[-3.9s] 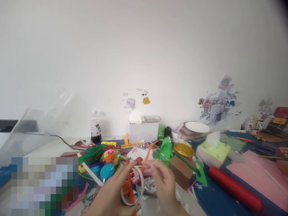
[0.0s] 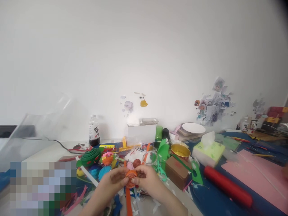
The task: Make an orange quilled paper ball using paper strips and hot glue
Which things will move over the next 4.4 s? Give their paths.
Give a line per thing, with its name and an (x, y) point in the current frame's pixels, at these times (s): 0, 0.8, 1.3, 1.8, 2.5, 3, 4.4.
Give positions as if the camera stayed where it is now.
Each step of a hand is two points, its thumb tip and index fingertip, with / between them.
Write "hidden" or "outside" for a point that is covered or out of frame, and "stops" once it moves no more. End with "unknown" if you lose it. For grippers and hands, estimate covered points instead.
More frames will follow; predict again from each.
orange paper coil: (131, 178) (130, 179) (120, 175) (119, 179) (118, 186) (119, 188) hidden
orange paper coil: (137, 163) (137, 163) (137, 163) (136, 164) (130, 176) stops
left hand: (130, 177)/(130, 172) (132, 180)/(130, 182) (125, 173)/(122, 172) unknown
right hand: (131, 181)/(131, 176) (131, 180)/(129, 179) (139, 169)/(137, 160) (137, 170)/(136, 159) (132, 181)/(129, 174) (132, 181)/(128, 177) (133, 180)/(133, 179)

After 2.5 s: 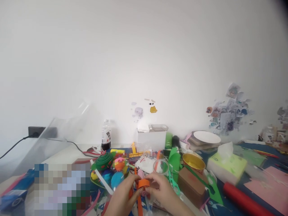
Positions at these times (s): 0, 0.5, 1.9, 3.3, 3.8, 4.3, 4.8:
orange paper coil: (130, 193) (131, 196) hidden (132, 196) (132, 198) (133, 199) hidden
left hand: (141, 187)/(143, 183) (142, 191)/(144, 188) (139, 189)/(142, 186) (142, 188)/(142, 182) (144, 189)/(146, 187) (144, 191)/(145, 195) (143, 188)/(145, 190)
right hand: (145, 190)/(141, 181) (144, 190)/(141, 185) (145, 189)/(145, 188) (146, 187)/(147, 189) (146, 190)/(145, 190) stops

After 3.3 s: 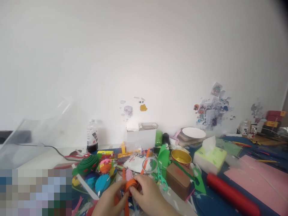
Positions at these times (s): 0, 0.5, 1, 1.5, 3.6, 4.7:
orange paper coil: (117, 199) (117, 201) (117, 202) hidden hidden (129, 193)
orange paper coil: (131, 185) (132, 187) (132, 189) (128, 187) (138, 201) (138, 201)
left hand: (129, 189)/(130, 183) (130, 190)/(132, 187) (130, 192)/(131, 196) (129, 189)/(132, 191) unknown
right hand: (133, 188)/(134, 190) (133, 191)/(131, 191) (131, 193)/(131, 193) (132, 191)/(130, 192) (131, 193)/(133, 188) (133, 196)/(133, 197)

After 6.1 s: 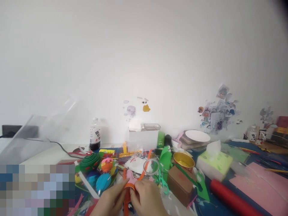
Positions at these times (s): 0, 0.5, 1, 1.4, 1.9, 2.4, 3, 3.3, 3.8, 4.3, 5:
orange paper coil: (130, 188) (119, 181) (118, 179) (118, 181) (118, 179) (118, 181) (119, 182) (120, 183) (119, 181) (123, 184) (116, 197)
pink hot glue gun: (131, 178) (133, 184) (135, 176) (143, 161) (145, 159) (144, 162) (145, 160) (140, 160) (155, 154) (148, 157) (132, 171)
left hand: (130, 188)/(136, 185) (120, 177)/(121, 176) (120, 176)/(119, 177) (120, 176)/(119, 175) (117, 175)/(120, 170) (119, 176)/(122, 175) (119, 178)/(122, 183) (120, 178)/(123, 183) (117, 178)/(120, 173) (121, 180)/(126, 175) (125, 175)/(127, 182)
right hand: (134, 189)/(135, 195) (143, 188)/(137, 182) (144, 181)/(136, 176) (146, 166)/(143, 162) (151, 161)/(146, 160) (150, 165)/(146, 160) (152, 165)/(148, 159) (148, 166)/(143, 161) (153, 162)/(152, 157) (148, 167)/(146, 157) (136, 186)/(132, 171)

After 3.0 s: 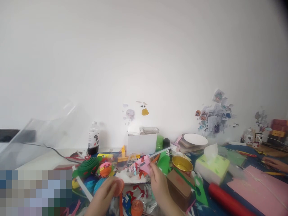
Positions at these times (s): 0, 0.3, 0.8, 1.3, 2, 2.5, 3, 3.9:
orange paper coil: (118, 187) (119, 188) (118, 186) (122, 188) (115, 202) (114, 203) (109, 201) hidden
pink hot glue gun: (144, 164) (139, 164) (154, 158) (147, 160) (132, 175) (136, 171) (139, 168) (133, 179)
left hand: (118, 182)/(121, 187) (119, 182)/(122, 187) (116, 182)/(119, 178) (120, 185)/(124, 179) (124, 179)/(126, 187) (123, 182)/(121, 196) (120, 179)/(117, 193) (117, 188)/(121, 177)
right hand: (151, 169)/(147, 163) (147, 170)/(142, 165) (152, 166)/(151, 161) (147, 171)/(145, 161) (135, 191)/(131, 175) (139, 186)/(137, 172) (142, 182)/(140, 166) (139, 188)/(132, 176)

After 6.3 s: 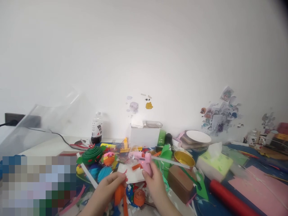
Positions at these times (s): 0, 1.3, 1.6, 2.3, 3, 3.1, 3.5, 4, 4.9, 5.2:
orange paper coil: (119, 193) (115, 192) (115, 192) (113, 191) (111, 189) (111, 190) (110, 189) (106, 186) (112, 184) (112, 183)
pink hot glue gun: (144, 159) (132, 170) (131, 171) (144, 157) (134, 168) (134, 168) (137, 165) (147, 156) (138, 163) (136, 165)
left hand: (128, 171)/(124, 186) (124, 169)/(124, 178) (123, 170)/(123, 180) unknown
right hand: (145, 171)/(145, 159) (139, 181)/(134, 168) (138, 182)/(133, 170) (146, 171)/(146, 157) (141, 180)/(135, 168) (140, 181)/(135, 169) (141, 178)/(138, 166) (146, 168)/(146, 158) (141, 177)/(138, 164) (140, 179)/(137, 167)

